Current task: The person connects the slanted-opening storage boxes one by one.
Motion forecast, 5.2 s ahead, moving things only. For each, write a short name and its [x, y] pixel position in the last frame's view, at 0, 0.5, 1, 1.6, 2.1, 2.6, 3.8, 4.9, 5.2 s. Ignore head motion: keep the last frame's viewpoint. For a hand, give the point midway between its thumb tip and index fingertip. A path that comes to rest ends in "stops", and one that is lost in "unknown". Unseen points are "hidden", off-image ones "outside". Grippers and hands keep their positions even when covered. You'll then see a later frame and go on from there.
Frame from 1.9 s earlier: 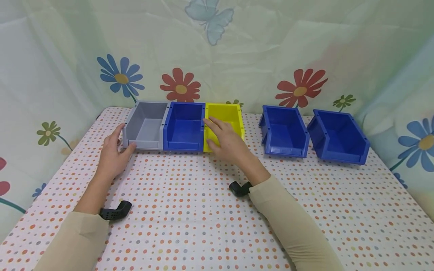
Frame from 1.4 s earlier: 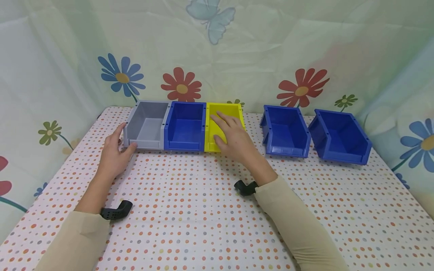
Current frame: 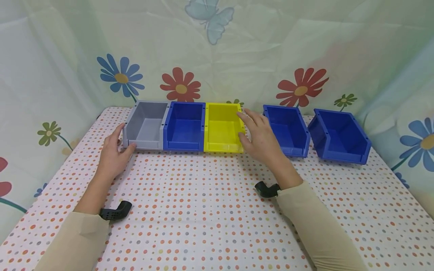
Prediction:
right hand: [248, 123] [257, 122] [268, 120] unknown

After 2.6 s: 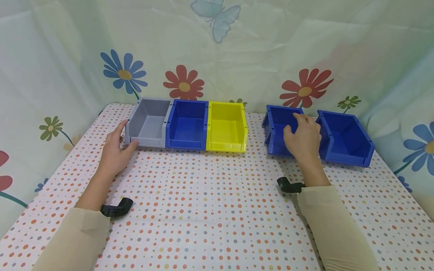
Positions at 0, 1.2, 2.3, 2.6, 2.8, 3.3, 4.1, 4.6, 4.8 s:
blue plastic storage bin: [288, 132] [288, 132] [281, 130] [281, 129] [280, 128] [280, 125] [279, 121] [276, 118] [274, 117]
right hand: [301, 119] [314, 125] [311, 124] [310, 124] [310, 123] [310, 122] [310, 118] [308, 116] [306, 115]

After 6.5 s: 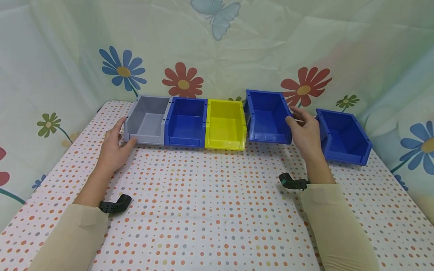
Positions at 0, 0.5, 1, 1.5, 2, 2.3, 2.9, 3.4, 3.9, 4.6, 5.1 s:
right hand: [301, 110] [302, 108] [293, 107] [280, 110] [266, 115] [261, 118] [258, 119] [257, 120] stops

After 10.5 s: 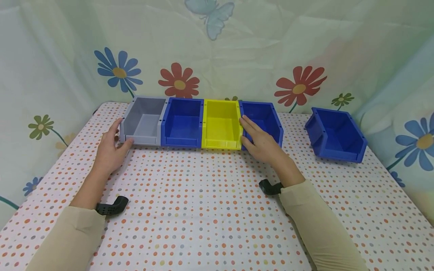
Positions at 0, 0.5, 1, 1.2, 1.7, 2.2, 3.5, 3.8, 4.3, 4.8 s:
right hand: [250, 127] [250, 127] [250, 126] [252, 125] [259, 122] [269, 118] [290, 117] [299, 118] [316, 115] [331, 114]

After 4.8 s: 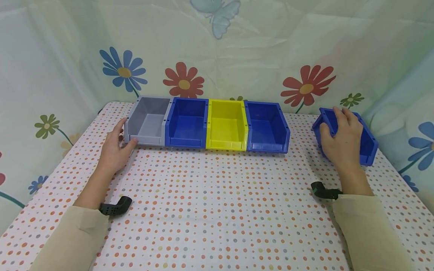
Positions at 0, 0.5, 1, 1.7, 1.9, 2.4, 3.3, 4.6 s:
blue plastic storage bin: [347, 137] [347, 137] [347, 137] [345, 136] [343, 136] [339, 134] [335, 127] [328, 119]
right hand: [340, 115] [351, 119] [370, 123] [385, 136] [383, 137] [375, 135] [373, 132] [366, 122]

